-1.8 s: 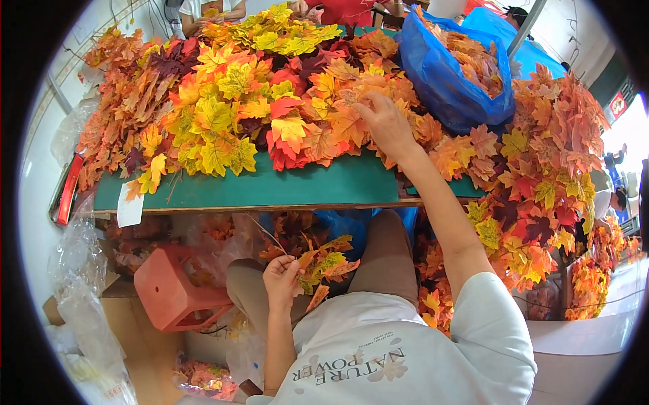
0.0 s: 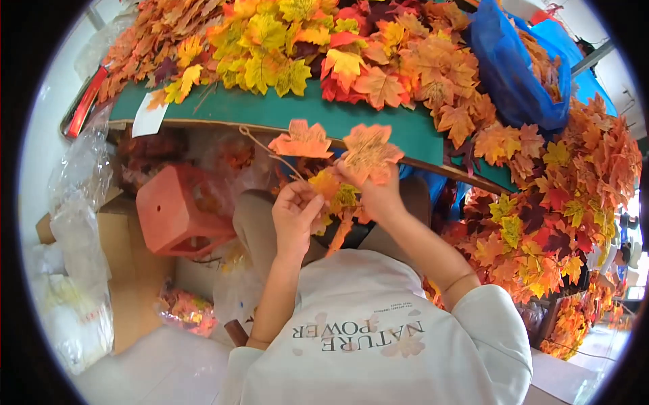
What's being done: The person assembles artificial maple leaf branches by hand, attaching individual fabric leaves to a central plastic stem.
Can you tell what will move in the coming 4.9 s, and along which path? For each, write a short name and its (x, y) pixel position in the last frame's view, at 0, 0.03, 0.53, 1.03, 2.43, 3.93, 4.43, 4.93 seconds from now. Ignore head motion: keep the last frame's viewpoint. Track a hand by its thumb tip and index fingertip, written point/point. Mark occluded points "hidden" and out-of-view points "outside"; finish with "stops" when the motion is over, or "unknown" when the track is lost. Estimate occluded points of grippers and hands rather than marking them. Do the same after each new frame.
artificial maple branch with brown plastic stem: (316, 192) (316, 196) (320, 204) (321, 203) (325, 207) (404, 210) (372, 213) (350, 211)
orange speckled fabric maple leaf: (369, 153) (362, 161) (350, 180) (349, 181) (353, 191) (416, 197) (390, 195) (358, 188)
left hand: (318, 197)/(310, 187) (319, 196)/(311, 185) (325, 200)/(316, 190) (325, 200)/(317, 189) (326, 201)/(320, 190) (406, 205)/(405, 193) (368, 209)/(369, 206) (343, 215)/(347, 216)
right hand: (349, 153)/(355, 137) (337, 172)/(343, 156) (331, 189)/(333, 179) (330, 191)/(333, 180) (335, 198)/(337, 188) (414, 210)/(422, 196) (385, 203)/(384, 200) (365, 195)/(365, 191)

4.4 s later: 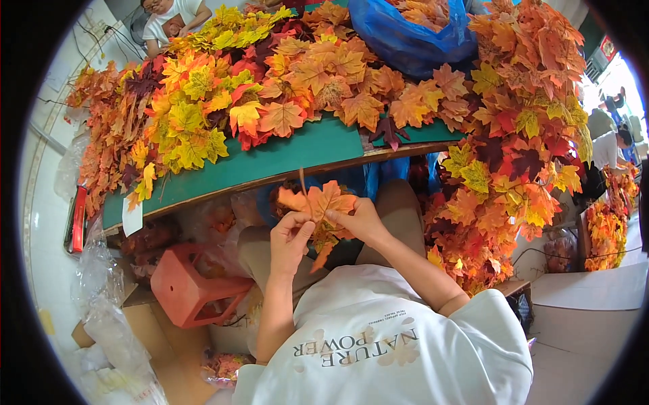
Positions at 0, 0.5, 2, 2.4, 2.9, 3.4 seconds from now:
artificial maple branch with brown plastic stem: (320, 225) (302, 230) (296, 227) (290, 227) (294, 230) (296, 234)
orange speckled fabric maple leaf: (329, 202) (300, 209) (296, 207) (260, 196) (265, 193) (269, 203)
orange speckled fabric maple leaf: hidden hidden (294, 69) (308, 199) (310, 201) (315, 204)
left hand: (312, 223)/(314, 220) (293, 236)/(298, 236) (283, 223)/(281, 219) (286, 222)/(281, 218) (289, 223)/(282, 219) (294, 226)/(284, 219)
right hand: (329, 211)/(330, 208) (311, 211)/(312, 207) (290, 92)/(295, 89) (289, 210)/(293, 199) (292, 210)/(295, 199) (297, 220)/(300, 206)

